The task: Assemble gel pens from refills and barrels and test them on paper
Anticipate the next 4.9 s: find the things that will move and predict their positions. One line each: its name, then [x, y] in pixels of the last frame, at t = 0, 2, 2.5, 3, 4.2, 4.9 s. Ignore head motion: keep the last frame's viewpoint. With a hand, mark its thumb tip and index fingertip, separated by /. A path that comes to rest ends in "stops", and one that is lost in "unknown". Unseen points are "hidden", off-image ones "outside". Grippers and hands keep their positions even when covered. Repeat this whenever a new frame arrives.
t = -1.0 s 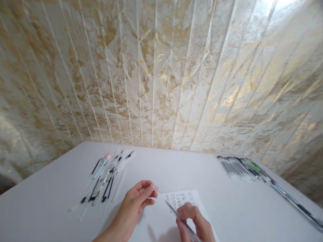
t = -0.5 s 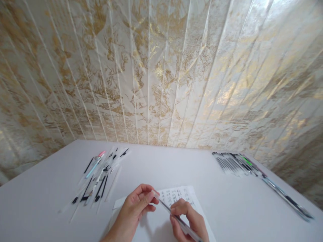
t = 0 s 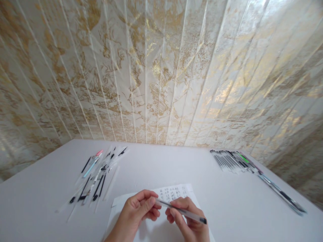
clear gel pen with black end: [182, 211] hidden [281, 199] stops
translucent pen barrel: hidden hidden hidden hidden [160, 184] [165, 197]
black ink refill: hidden hidden hidden hidden [145, 186] [157, 199]
right hand: [173, 210]/[171, 211] [254, 183]/[248, 180] [180, 206]/[173, 210] [170, 228]/[160, 228] [152, 179]/[148, 180] [153, 189]/[157, 199]

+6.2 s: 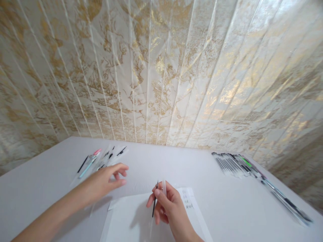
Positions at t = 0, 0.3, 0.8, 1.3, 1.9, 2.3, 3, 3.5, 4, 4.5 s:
translucent pen barrel: [165, 194] [174, 190] [167, 187] [166, 189] [160, 198] [162, 191] [162, 191] [160, 186] [163, 186] [162, 189]
black ink refill: [155, 200] [159, 183] [134, 170] [139, 177] hidden hidden hidden hidden hidden [165, 193]
black pen end plug: hidden hidden hidden hidden hidden hidden hidden [140, 168] [147, 175] [147, 177]
left hand: [125, 181]/[129, 174] [150, 194]/[151, 204] [124, 167]/[127, 168] [128, 173]/[131, 176] [144, 191]/[146, 162] [105, 153]/[111, 153] [112, 157]/[114, 159] [138, 166]/[141, 166] [148, 175]/[151, 173] [149, 175]/[149, 177]
right hand: [155, 186]/[156, 194] [167, 175]/[162, 181] [164, 185]/[158, 181] [164, 187]/[156, 182] [155, 190]/[154, 194] [158, 185]/[154, 186] [157, 186]/[156, 188] [158, 187]/[154, 184] [161, 186]/[157, 181] [161, 192]/[157, 190]

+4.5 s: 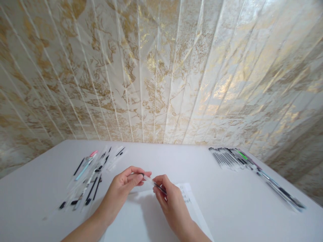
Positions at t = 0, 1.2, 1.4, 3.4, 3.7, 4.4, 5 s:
translucent pen barrel: [158, 186] [161, 187] [161, 187] [149, 186] [146, 198] [190, 206] [185, 210]
black ink refill: [161, 190] [163, 188] [163, 187] [151, 187] [148, 200] [186, 204] [181, 210]
black pen end plug: [142, 175] [144, 178] [143, 178] [134, 177] [133, 179] [210, 216] [202, 213]
left hand: [144, 173]/[145, 176] [144, 175]/[146, 176] [144, 175]/[144, 177] [135, 170]/[136, 174] [134, 172]/[137, 176] [145, 206]/[158, 191] [147, 204]/[158, 192]
right hand: [157, 189]/[154, 187] [158, 189]/[160, 189] [157, 187]/[158, 191] [152, 195]/[158, 205] [147, 200]/[147, 224] [173, 200]/[174, 203] [168, 209]/[171, 214]

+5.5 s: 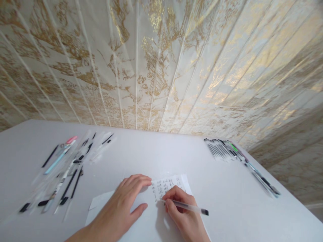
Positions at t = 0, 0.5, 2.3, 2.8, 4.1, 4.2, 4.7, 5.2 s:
translucent pen barrel: [185, 206] [182, 207] [190, 211] [201, 205] [194, 212] [194, 204] [251, 182] [261, 182]
black ink refill: [181, 205] [179, 206] [182, 202] [190, 195] [181, 200] [182, 196] hidden hidden
black pen end plug: [205, 212] [202, 211] [206, 204] [215, 200] [209, 201] [206, 181] hidden hidden
clear pen cap: hidden hidden hidden hidden [161, 200] [165, 206] hidden hidden
left hand: [139, 200]/[152, 186] [140, 200]/[152, 186] [66, 166]/[75, 168] [102, 161]/[106, 164] [162, 200]/[158, 201] [168, 211]/[162, 211] [156, 234]/[166, 216] [158, 226]/[167, 207]
right hand: [166, 200]/[165, 204] [165, 205]/[164, 210] [171, 197]/[168, 202] [181, 187]/[177, 190] [174, 201]/[170, 199] [175, 199]/[169, 201] [250, 182]/[252, 188] [258, 179]/[258, 178]

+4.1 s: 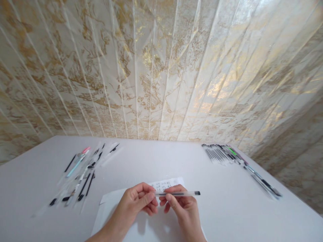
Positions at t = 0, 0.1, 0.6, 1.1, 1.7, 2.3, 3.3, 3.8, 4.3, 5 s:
translucent pen barrel: [178, 194] [178, 188] [248, 183] [260, 183] [264, 189] stops
black pen end plug: [197, 193] [194, 176] hidden hidden hidden hidden hidden hidden hidden hidden
translucent pen barrel: hidden hidden [113, 155] [113, 155] [113, 155] [113, 155] [144, 182] [157, 190] [157, 187] [172, 175]
black ink refill: hidden hidden [115, 148] [115, 148] [115, 148] [115, 148] [115, 148] [113, 149] [124, 161] [145, 186]
left hand: [157, 193]/[156, 196] [162, 201]/[159, 205] [156, 229]/[164, 213] [158, 223]/[165, 205] [141, 194]/[146, 187] [108, 153]/[110, 156] [137, 194]/[138, 196] [110, 156]/[113, 157] unknown
right hand: [168, 193]/[166, 194] [168, 191]/[164, 195] [247, 183]/[250, 189] [256, 180]/[257, 180] [159, 188]/[170, 201] [156, 194]/[160, 207] [157, 202]/[148, 186] [161, 192]/[159, 185] [163, 184]/[160, 186] [180, 172]/[181, 174]

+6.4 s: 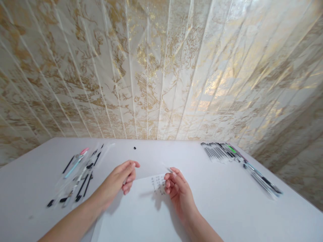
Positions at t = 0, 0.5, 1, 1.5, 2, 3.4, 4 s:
translucent pen barrel: [171, 171] [165, 173] [167, 172] [161, 176] [159, 178] stops
black ink refill: [174, 173] [171, 174] [173, 173] [167, 175] [164, 179] stops
black pen end plug: [135, 148] [132, 149] [131, 149] [146, 173] [143, 176] [146, 182] [144, 179]
left hand: [134, 162]/[139, 168] [138, 150]/[136, 149] [134, 151]/[132, 150] [145, 172]/[147, 173] [145, 177]/[143, 178] [146, 184]/[145, 184] [145, 181]/[144, 182]
right hand: [173, 173]/[171, 171] [169, 174]/[168, 175] [170, 173]/[169, 173] [166, 176]/[166, 176] [163, 179]/[163, 179] [163, 178]/[163, 185] [162, 180]/[162, 180]

